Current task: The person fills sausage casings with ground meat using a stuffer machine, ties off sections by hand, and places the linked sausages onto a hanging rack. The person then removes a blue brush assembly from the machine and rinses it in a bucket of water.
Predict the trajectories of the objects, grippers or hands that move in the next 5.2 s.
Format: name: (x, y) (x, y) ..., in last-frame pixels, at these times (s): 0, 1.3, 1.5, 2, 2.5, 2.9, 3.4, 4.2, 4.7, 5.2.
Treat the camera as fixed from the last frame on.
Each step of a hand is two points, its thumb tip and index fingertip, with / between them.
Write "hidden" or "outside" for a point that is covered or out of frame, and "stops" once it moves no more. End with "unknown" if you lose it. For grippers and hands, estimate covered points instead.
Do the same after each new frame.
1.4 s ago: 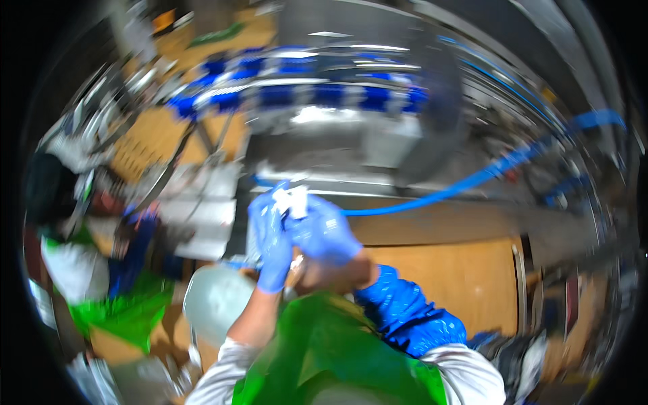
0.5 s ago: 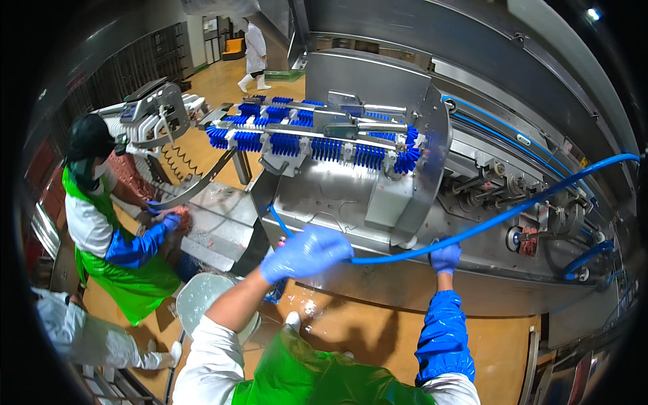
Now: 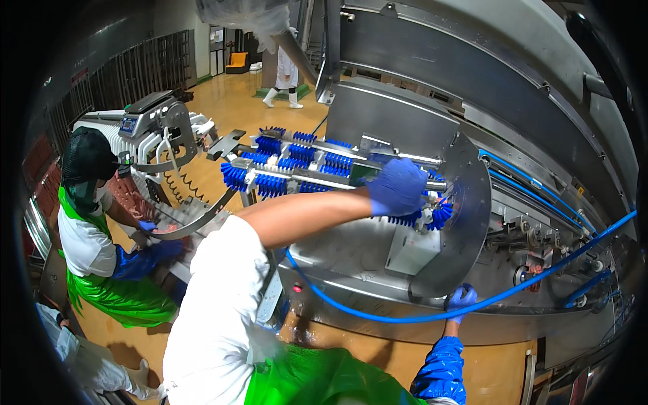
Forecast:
blue and white brush chain loop: (314, 184) (314, 184) (314, 184) (314, 184) (314, 184) (314, 184) (332, 194) (344, 169) (329, 207) (333, 217)
steel lever handle: (420, 183) (419, 157) stops
steel lever handle: (418, 159) (418, 159) (415, 157) (418, 145) (422, 130) (411, 133) stops
left hand: (421, 194)/(416, 181) (438, 138)/(426, 146) (418, 170)/(409, 158) (441, 130)/(427, 125) (430, 133)/(421, 128) (374, 167)/(367, 158) (229, 158)/(222, 165) (265, 91)/(268, 83) (252, 158)/(246, 157) (279, 135)/(267, 128)
right hand: (462, 288)/(466, 286) (456, 291)/(460, 289) (454, 293)/(459, 291) (459, 274)/(465, 267) (451, 218)/(452, 219) (452, 211)/(451, 205) (452, 226)/(449, 216) (440, 206)/(459, 206) (434, 210)/(443, 206) (429, 213)/(445, 202)

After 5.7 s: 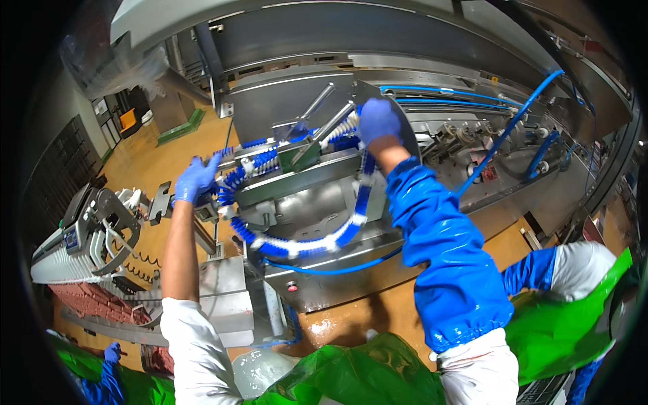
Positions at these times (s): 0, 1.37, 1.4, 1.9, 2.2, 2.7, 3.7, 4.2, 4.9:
blue and white brush chain loop: (296, 192) (264, 301) (263, 300) (264, 321) (363, 403) hidden hidden hidden hidden
blue and white brush chain loop: (258, 145) (258, 145) (258, 145) (258, 145) (258, 145) (258, 145) (258, 145) (258, 145) (228, 136)
left hand: (218, 155)/(201, 163) (276, 364)/(272, 357) (277, 366)/(273, 359) (303, 365)/(293, 359) outside unknown
right hand: (368, 115)/(368, 112) (202, 194)/(204, 191) (201, 195)/(203, 193) (184, 239)/(182, 238) (273, 358)/(264, 363) outside (338, 113)/(338, 119) (352, 104)/(353, 103) (340, 77)/(337, 74)

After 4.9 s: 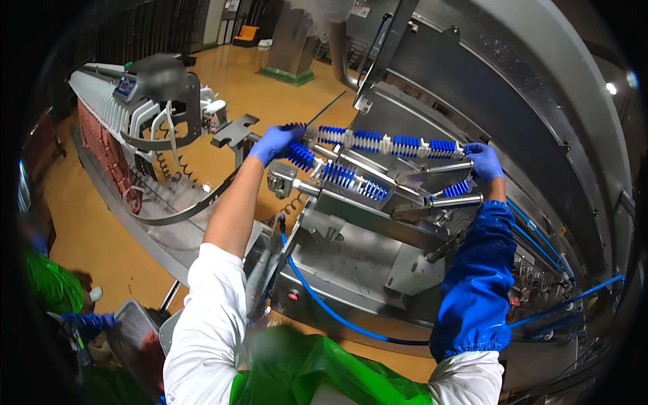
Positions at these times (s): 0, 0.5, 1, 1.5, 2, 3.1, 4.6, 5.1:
blue and white brush chain loop: (377, 162) (393, 152) (323, 146) (259, 362) (241, 341) (210, 342) (194, 342) (201, 363)
small white plastic parts: hidden hidden hidden hidden hidden hidden (426, 312) (321, 361)
left hand: (302, 128)/(303, 131) (303, 112)/(300, 88) (167, 144)/(166, 132) (230, 359)/(234, 346) (192, 345)/(201, 347) (188, 380)/(215, 360) (203, 356)/(198, 355) (200, 355)/(206, 356)
right hand: (466, 156)/(465, 152) (492, 141)/(495, 134) (498, 120)/(507, 110) (264, 325)/(260, 328) (275, 326)/(248, 317) (191, 341)/(179, 339) (437, 314)/(439, 307) (321, 364)/(320, 361)

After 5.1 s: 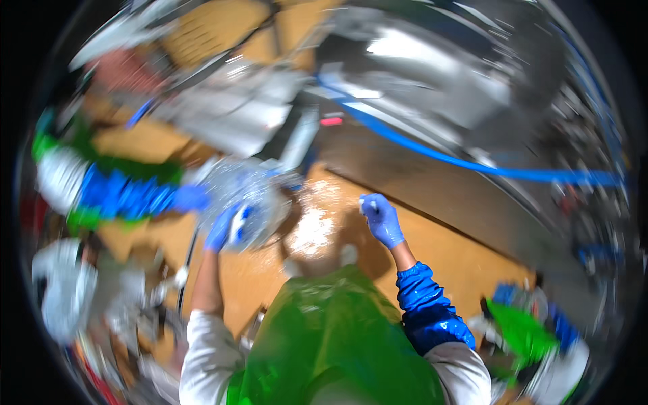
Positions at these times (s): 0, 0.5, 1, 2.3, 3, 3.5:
blue and white brush chain loop: (241, 223) (192, 245) (143, 283) (204, 274) (208, 306) (204, 355)
small white plastic parts: (367, 205) hidden hidden hidden hidden (248, 320)
left hand: (235, 208)/(243, 209) (148, 269)/(154, 249) (60, 286)/(75, 264) (187, 320)/(184, 281) (161, 283)/(197, 260) (140, 344)/(160, 337)
right hand: (365, 205)/(365, 202) (242, 228)/(247, 225) (177, 250)/(163, 242) (193, 204)/(181, 229) (222, 320)/(208, 301) (255, 323)/(233, 307)

